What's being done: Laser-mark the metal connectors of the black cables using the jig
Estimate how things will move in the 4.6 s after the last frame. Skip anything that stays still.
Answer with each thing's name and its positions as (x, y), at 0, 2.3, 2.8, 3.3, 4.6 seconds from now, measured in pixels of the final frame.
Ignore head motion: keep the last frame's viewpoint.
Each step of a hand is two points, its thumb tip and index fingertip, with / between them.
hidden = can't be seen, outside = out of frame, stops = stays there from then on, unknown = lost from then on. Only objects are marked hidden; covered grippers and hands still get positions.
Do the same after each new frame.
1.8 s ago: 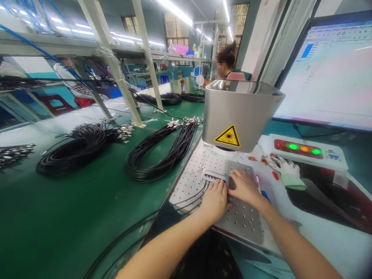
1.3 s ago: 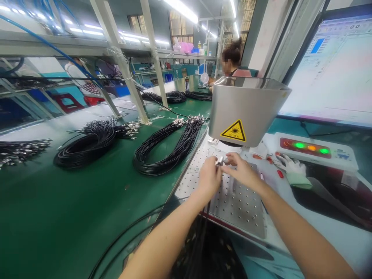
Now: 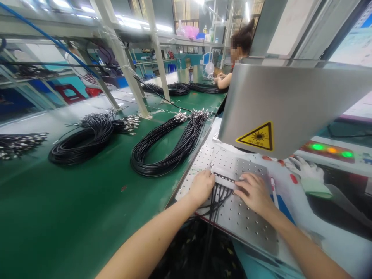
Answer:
metal jig with slotted hinged lid: (224, 179) (223, 179) (223, 179) (223, 178) (112, 226)
bunch of black cables with metal connectors: (214, 206) (215, 204) (215, 204) (214, 206) outside
right hand: (238, 189)/(236, 186) (289, 203)/(284, 199) (290, 203)/(285, 199) (238, 191)/(238, 176) (113, 248)/(112, 252)

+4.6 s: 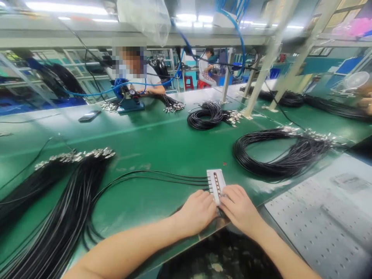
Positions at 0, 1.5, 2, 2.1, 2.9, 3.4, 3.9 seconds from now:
metal jig with slotted hinged lid: (217, 186) (218, 186) (220, 183) (220, 181) (220, 182) (225, 187) (228, 186)
bunch of black cables with metal connectors: (160, 181) (167, 194) (164, 185) (165, 184) (165, 186) (164, 197) (176, 204)
left hand: (217, 209)/(214, 208) (199, 185)/(200, 179) (204, 185)/(200, 190) (204, 186)/(200, 190) (202, 186)/(201, 192) (199, 188)/(197, 183) (207, 186)/(200, 186)
right hand: (224, 203)/(220, 204) (221, 205)/(218, 169) (210, 203)/(215, 182) (208, 203)/(216, 182) (207, 208)/(215, 184) (222, 206)/(220, 181) (220, 206)/(221, 183)

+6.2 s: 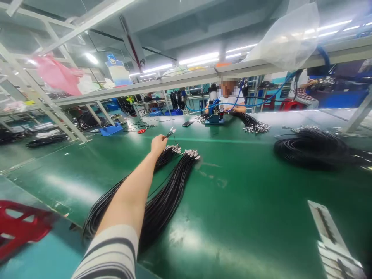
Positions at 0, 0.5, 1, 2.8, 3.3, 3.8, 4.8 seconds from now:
bunch of black cables with metal connectors: (125, 180) (121, 187) hidden hidden hidden hidden hidden
single black cable with metal connectors: hidden hidden (154, 186) (197, 242) (250, 278) outside outside
left hand: (166, 139)/(166, 139) (174, 155)/(171, 155) (177, 144)/(176, 145) (214, 186)/(209, 188) (248, 202)/(242, 193) (293, 233)/(282, 219) outside

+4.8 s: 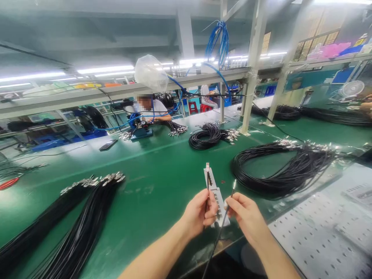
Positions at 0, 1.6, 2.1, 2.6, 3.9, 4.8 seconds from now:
single black cable with metal connectors: (214, 248) (30, 256) hidden hidden hidden hidden
bunch of black cables with metal connectors: hidden hidden hidden hidden (243, 167) (285, 154)
left hand: (210, 190)/(211, 201) (78, 178)/(73, 186) unknown

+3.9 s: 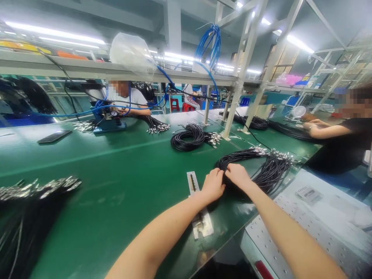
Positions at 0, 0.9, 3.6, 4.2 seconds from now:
bunch of black cables with metal connectors: (227, 172) (267, 163) outside (126, 248)
left hand: (224, 186)/(225, 173) (232, 193)/(232, 179) (172, 177)/(171, 184) (195, 210)/(192, 221)
right hand: (228, 172)/(230, 174) (272, 121)/(274, 128) (177, 242)/(176, 233) (204, 189)/(195, 188)

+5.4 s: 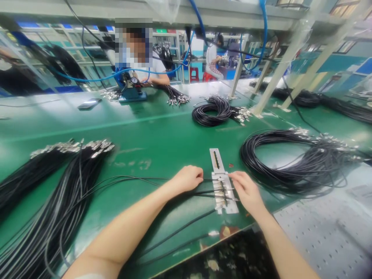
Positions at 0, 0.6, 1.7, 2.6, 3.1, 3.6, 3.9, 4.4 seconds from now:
left hand: (200, 178)/(200, 182) (201, 182)/(216, 179) (202, 181)/(203, 186) (216, 194)/(214, 192) (202, 187)/(202, 191) (209, 188)/(214, 187) (211, 192)/(216, 188) (201, 223)/(199, 214)
right hand: (235, 180)/(227, 176) (232, 185)/(223, 180) (239, 187)/(224, 183) (241, 184)/(229, 181) (241, 184)/(230, 182) (237, 191)/(225, 188) (235, 190)/(225, 189) (245, 193)/(232, 189)

